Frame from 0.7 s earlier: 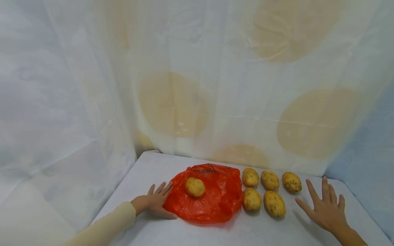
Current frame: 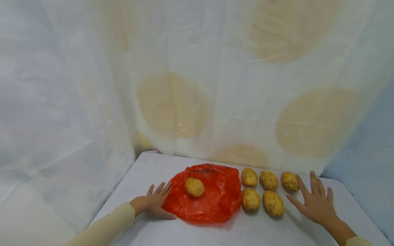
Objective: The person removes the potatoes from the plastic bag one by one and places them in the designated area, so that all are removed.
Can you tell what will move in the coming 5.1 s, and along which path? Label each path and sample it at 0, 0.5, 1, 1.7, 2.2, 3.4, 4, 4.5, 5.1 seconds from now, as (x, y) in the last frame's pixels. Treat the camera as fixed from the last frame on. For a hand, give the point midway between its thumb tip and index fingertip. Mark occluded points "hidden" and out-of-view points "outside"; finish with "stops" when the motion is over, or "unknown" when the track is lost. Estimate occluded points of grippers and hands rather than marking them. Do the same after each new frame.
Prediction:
right hand: (292, 184) (277, 182) (260, 180) (237, 183) (227, 184) unknown

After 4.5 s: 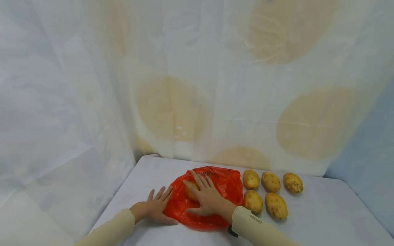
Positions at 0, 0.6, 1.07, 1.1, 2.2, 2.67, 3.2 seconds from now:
right hand: (185, 195) (184, 198) (186, 199) (186, 200) (194, 192) (192, 197) (190, 197)

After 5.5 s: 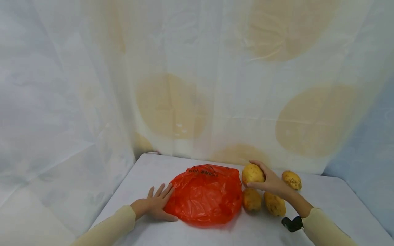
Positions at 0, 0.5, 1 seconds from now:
yellow potato: hidden (273, 181) (288, 189)

